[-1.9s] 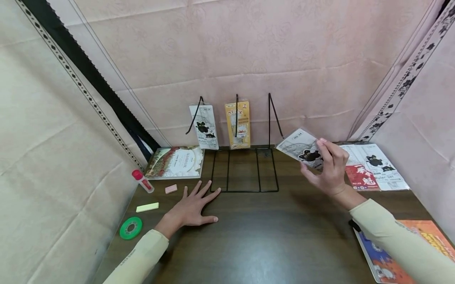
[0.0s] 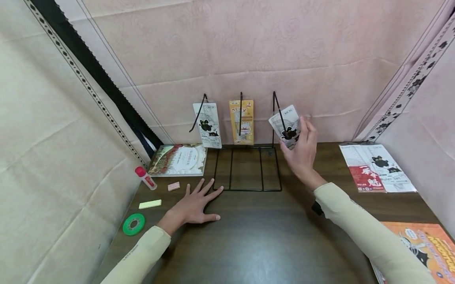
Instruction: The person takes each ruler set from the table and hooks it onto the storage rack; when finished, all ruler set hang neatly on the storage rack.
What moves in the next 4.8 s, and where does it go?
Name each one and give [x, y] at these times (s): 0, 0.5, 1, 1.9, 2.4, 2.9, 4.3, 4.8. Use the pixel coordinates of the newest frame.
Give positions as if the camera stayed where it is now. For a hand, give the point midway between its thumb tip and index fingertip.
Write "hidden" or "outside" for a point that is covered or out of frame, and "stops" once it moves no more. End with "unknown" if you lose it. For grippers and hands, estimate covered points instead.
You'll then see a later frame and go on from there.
white ruler set with black cartoon: [289, 131] [282, 127] [277, 125] stops
right hand: [290, 130] [281, 126] [276, 122] [275, 121] [278, 125] [300, 134] [355, 160] [354, 162]

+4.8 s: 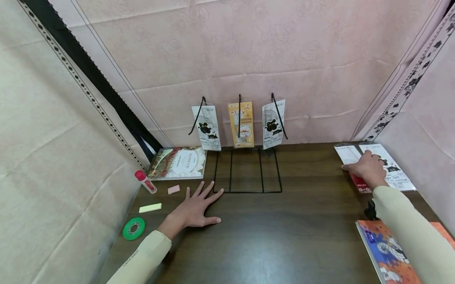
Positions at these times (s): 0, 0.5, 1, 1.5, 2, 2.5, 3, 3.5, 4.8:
red and white ruler set: [355, 167] [354, 166] [353, 158] [347, 141] [329, 142] [298, 154] [267, 162] [244, 158] [225, 150]
right hand: [353, 162] [353, 159] [349, 148] [344, 132] [326, 134] [300, 153] [264, 164] [239, 161] [221, 152]

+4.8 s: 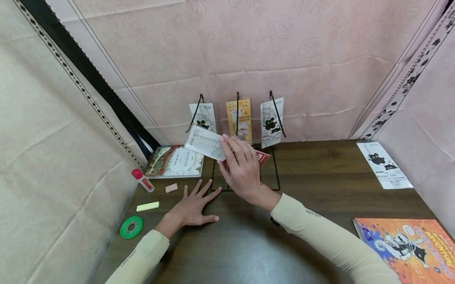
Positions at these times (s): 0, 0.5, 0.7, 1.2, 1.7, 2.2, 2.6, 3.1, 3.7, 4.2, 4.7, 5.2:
red and white ruler set: [223, 148] [220, 150] [222, 150] [222, 150] [220, 147] [221, 135] [219, 131] [213, 130] [208, 127] [200, 129] [205, 130] [205, 130]
right hand: [219, 150] [217, 151] [217, 152] [217, 152] [216, 144] [217, 131] [216, 127] [211, 126] [208, 126] [210, 129] [232, 144] [277, 150]

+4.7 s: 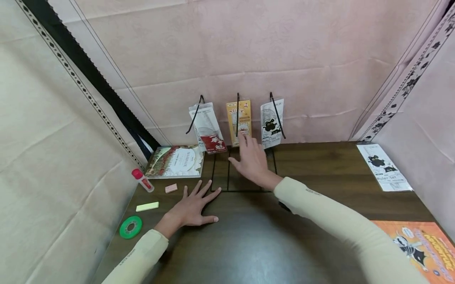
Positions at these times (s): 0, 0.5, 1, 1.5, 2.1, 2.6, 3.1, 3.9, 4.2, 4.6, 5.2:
white ruler set with black cartoon: [383, 166] [383, 166] [383, 166] [383, 166] [382, 166] [373, 167] [373, 166] [364, 162] [356, 156] [333, 152] [307, 157]
right hand: [232, 145] [277, 151] [311, 160] [347, 155] [372, 165] [370, 169] [368, 171] [361, 160] [351, 152] [328, 150] [303, 156]

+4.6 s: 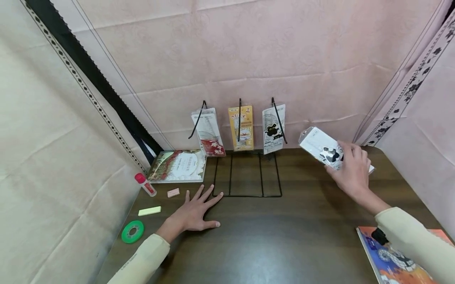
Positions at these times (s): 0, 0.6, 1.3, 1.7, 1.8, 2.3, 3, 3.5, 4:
white ruler set with black cartoon: [335, 156] [308, 161] [280, 163] [272, 165] [272, 164] [268, 158] [262, 147] [256, 139] [248, 137]
right hand: [331, 154] [305, 160] [279, 161] [274, 163] [273, 162] [270, 157] [264, 147] [257, 141] [248, 139]

